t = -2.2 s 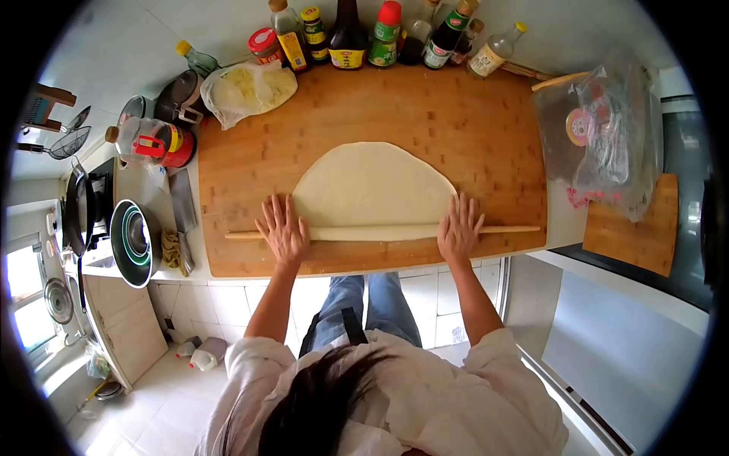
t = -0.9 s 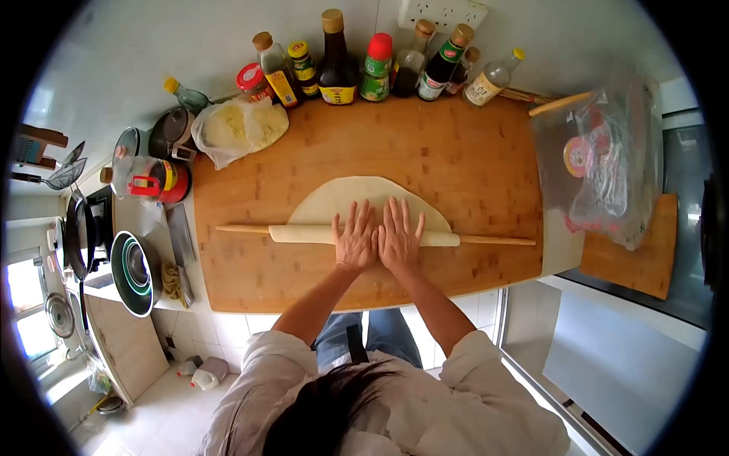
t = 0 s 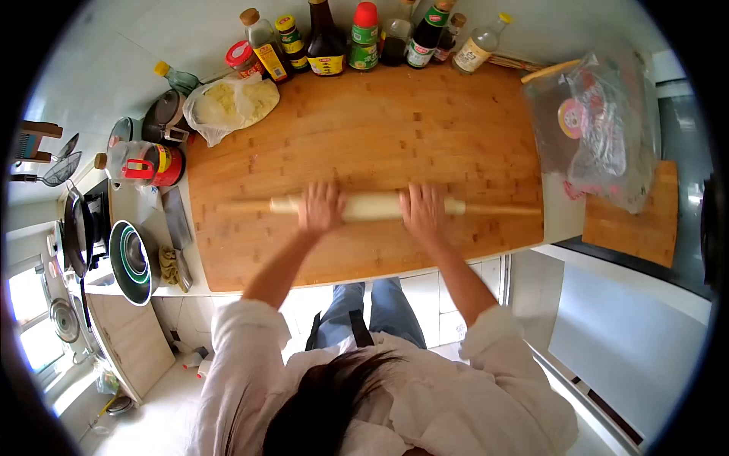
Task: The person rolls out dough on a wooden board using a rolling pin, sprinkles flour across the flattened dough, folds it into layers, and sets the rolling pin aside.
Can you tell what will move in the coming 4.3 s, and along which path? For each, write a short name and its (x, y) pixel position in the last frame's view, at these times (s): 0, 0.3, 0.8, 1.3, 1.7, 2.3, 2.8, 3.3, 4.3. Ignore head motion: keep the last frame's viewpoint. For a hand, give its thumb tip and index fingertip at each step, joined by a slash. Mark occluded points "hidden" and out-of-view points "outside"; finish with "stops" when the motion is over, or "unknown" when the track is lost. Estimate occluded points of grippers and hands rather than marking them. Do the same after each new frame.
long wooden rolling pin: (378, 206) (385, 208) (384, 176) (396, 135) (391, 159) (360, 196) (337, 270) (374, 217) (368, 219)
round sheet of dough: (369, 206) (377, 206) (374, 177) (374, 130) (374, 146) (356, 149) (343, 180) (343, 180) (332, 169)
left hand: (342, 200)/(332, 192) (372, 192)/(361, 176) (353, 158)/(345, 141) (326, 121)/(320, 112) (312, 159)/(302, 145) (248, 165)/(247, 152) (225, 236)/(227, 227) (299, 254)/(276, 244) (338, 225)/(333, 215)
right hand: (404, 196)/(413, 185) (403, 187)/(415, 169) (405, 161)/(414, 143) (424, 127)/(433, 117) (430, 168)/(443, 155) (432, 224)/(436, 214) (406, 292)/(402, 282) (455, 190)/(451, 185) (432, 199)/(423, 185)

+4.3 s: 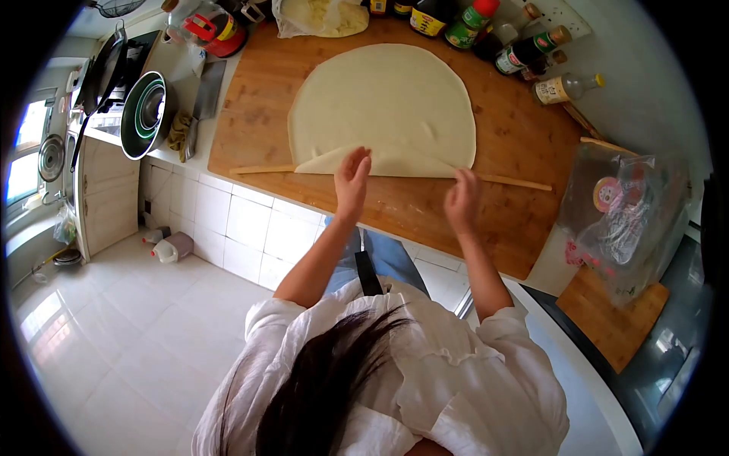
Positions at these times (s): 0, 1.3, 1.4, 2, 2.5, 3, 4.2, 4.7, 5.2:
long wooden rolling pin: (393, 172) (385, 193) (381, 179) (380, 175) (388, 162) (384, 114) (386, 155) (388, 156) (407, 115)
round sheet of dough: (382, 114) (379, 122) (379, 116) (378, 116) (382, 108) (382, 88) (393, 134) (392, 138) (402, 115)
left hand: (365, 163)/(363, 152) (338, 199)/(322, 174) (336, 170)/(318, 147) (318, 135)/(301, 117) (321, 154)/(309, 133) (368, 114)/(364, 91) (347, 120)/(344, 97) (399, 130)/(401, 108) (405, 113)/(403, 98)
right hand: (456, 186)/(456, 170) (399, 192)/(412, 163) (398, 163)/(411, 137) (421, 167)/(429, 145) (432, 145)/(440, 124) (398, 123)/(401, 99) (444, 166)/(460, 150) (406, 130)/(423, 111) (430, 114)/(448, 101)

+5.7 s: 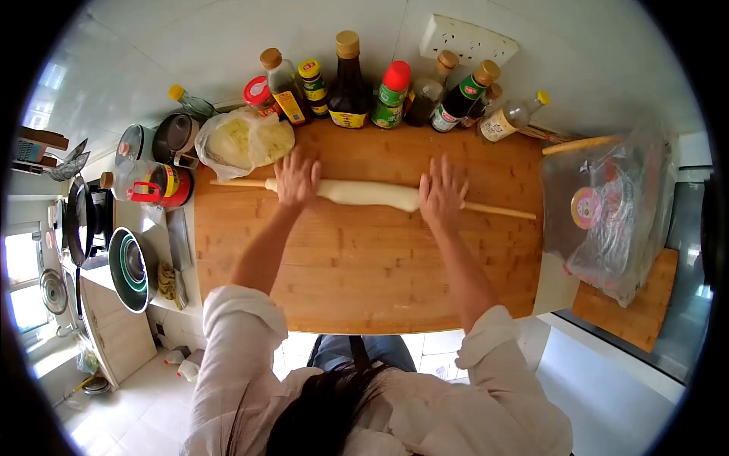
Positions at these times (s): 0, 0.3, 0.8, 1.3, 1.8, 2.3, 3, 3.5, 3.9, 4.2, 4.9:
long wooden rolling pin: (372, 193) (384, 180) (372, 266) (369, 279) (382, 193) (382, 201) (349, 256) (317, 323) (344, 278) (325, 283) (326, 288)
round sheet of dough: (364, 193) (366, 173) (364, 258) (365, 269) (374, 190) (376, 184) (356, 209) (340, 234) stops
left hand: (315, 165)/(310, 152) (301, 160)/(294, 159) (354, 244)/(349, 223) (301, 251)/(296, 232) (313, 168)/(302, 142) (285, 214)/(272, 190) (235, 216)/(239, 200) (222, 284)/(220, 276) (272, 295)/(254, 285) (267, 293)/(249, 281) (266, 295)/(250, 283)
right hand: (428, 178)/(438, 163) (428, 177)/(437, 165) (381, 236)/(396, 215) (415, 275)/(430, 256) (444, 179)/(458, 157) (458, 214)/(475, 196) (433, 298)/(439, 288) (420, 339)/(418, 333) (437, 240)/(433, 236) (234, 148)/(232, 145) (319, 232)/(319, 234)

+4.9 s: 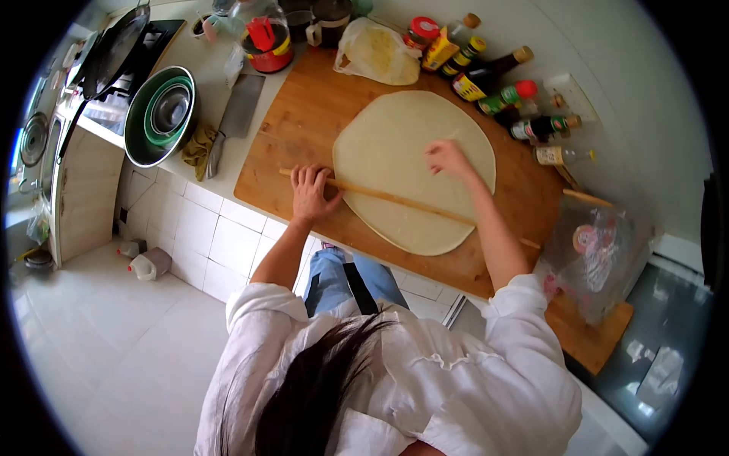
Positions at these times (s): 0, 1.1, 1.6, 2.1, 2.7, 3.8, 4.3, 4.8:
long wooden rolling pin: (410, 203) (431, 217) (421, 236) (420, 246) (420, 248) (430, 212) (427, 219) (444, 185)
round sheet of dough: (412, 171) (423, 158) (418, 165) (416, 171) (416, 171) (417, 155) (415, 159) (423, 141)
left hand: (340, 190)/(331, 171) (417, 206)/(412, 186) (390, 246)/(400, 225) (405, 260)/(414, 240) (404, 263)/(411, 240) (394, 167)/(392, 143) (367, 178)/(367, 155) (435, 154)/(430, 133)
right hand: (425, 156)/(423, 157) (449, 224)/(459, 207) (414, 247)/(421, 231) (407, 260)/(418, 240) (415, 253)/(420, 234) (465, 197)/(477, 183) (458, 214)/(466, 197) (441, 157)/(451, 143)

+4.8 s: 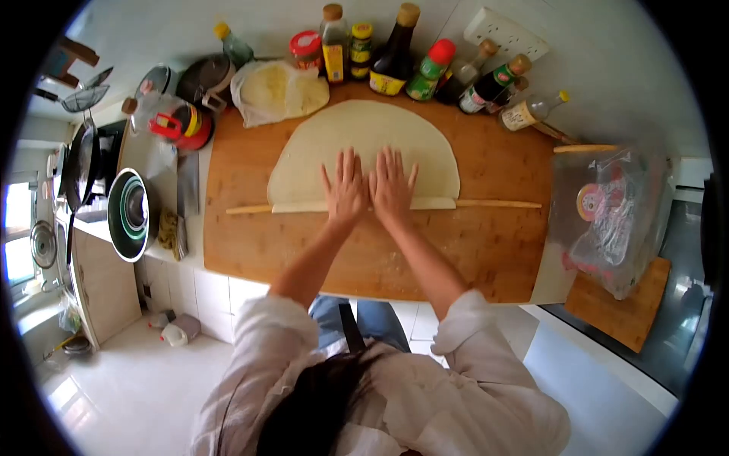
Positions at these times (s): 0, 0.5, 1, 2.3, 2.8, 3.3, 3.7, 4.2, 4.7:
long wooden rolling pin: (384, 204) (386, 174) (387, 264) (395, 250) (400, 211) (408, 170) (392, 267) (398, 243) (417, 178)
round sheet of dough: (364, 157) (367, 144) (376, 234) (377, 228) (382, 206) (390, 168) (373, 261) (380, 235) (395, 173)
left hand: (366, 172)/(355, 151) (357, 192)/(348, 162) (367, 245)/(359, 217) (304, 206)/(293, 184) (385, 203)/(384, 186) (365, 151)/(358, 147) (349, 249)/(343, 234) (327, 211)/(323, 190) (364, 138)/(360, 117)
right hand: (372, 174)/(382, 153) (380, 191)/(384, 164) (390, 252)/(398, 231) (449, 229)/(465, 213) (394, 199)/(408, 180) (429, 163)/(436, 157) (409, 257)/(421, 241) (434, 239)/(448, 223) (447, 164)/(460, 151)

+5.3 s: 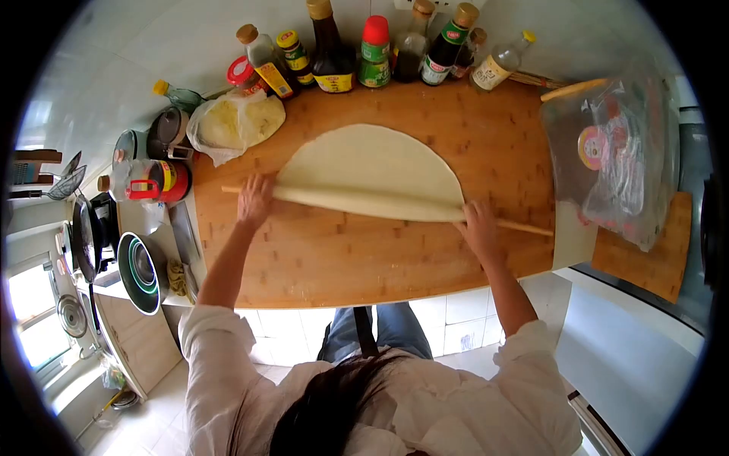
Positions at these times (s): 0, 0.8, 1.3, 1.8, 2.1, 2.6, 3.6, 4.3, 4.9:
long wooden rolling pin: (385, 206) (349, 313) (373, 229) (393, 207) (384, 197) (362, 215) (351, 254) (354, 269) (360, 286)
round sheet of dough: (369, 176) (346, 220) (346, 222) (350, 216) (338, 209) (326, 216) (323, 219) (318, 210) (322, 215)
left hand: (279, 195)/(270, 172) (225, 280)/(226, 269) (302, 282)/(294, 283) (332, 277)/(333, 279) (283, 269)/(283, 270) (311, 274)/(287, 264) (334, 291)/(334, 286) (326, 300)/(314, 282) (343, 303)/(342, 292)
right hand: (455, 219)/(464, 208) (424, 330)/(422, 325) (475, 285)/(474, 277) (490, 269)/(488, 263) (496, 259)/(497, 258) (486, 256)/(486, 252) (443, 228)/(432, 216) (356, 281)/(343, 263) (366, 290)/(354, 284)

